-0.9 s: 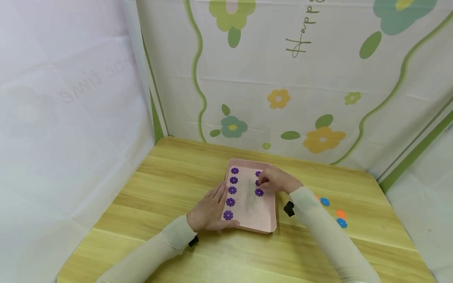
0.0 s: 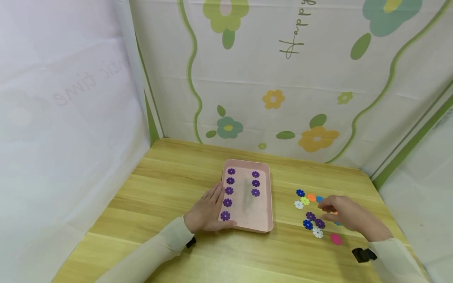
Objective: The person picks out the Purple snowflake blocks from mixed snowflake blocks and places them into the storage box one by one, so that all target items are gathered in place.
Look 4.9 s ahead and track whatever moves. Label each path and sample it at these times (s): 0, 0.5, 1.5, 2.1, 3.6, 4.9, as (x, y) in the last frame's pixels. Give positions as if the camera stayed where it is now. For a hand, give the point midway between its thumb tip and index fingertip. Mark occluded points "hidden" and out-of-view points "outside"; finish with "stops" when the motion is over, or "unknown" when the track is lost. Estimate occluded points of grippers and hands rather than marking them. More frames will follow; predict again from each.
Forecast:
purple snowflake block: (320, 223) (320, 223) (306, 212) (268, 200) (258, 205) (258, 205)
right hand: (322, 217) (322, 226) (309, 212) (270, 200) (291, 205) (313, 220)

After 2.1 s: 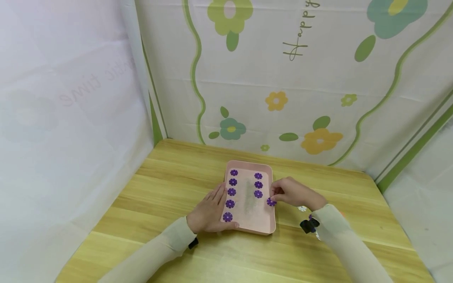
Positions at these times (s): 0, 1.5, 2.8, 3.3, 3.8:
purple snowflake block: (271, 202) (260, 207) stops
purple snowflake block: (314, 219) (314, 219) (314, 219) (298, 212) (268, 209)
right hand: (273, 201) (294, 207) (316, 223) (300, 211) (269, 208)

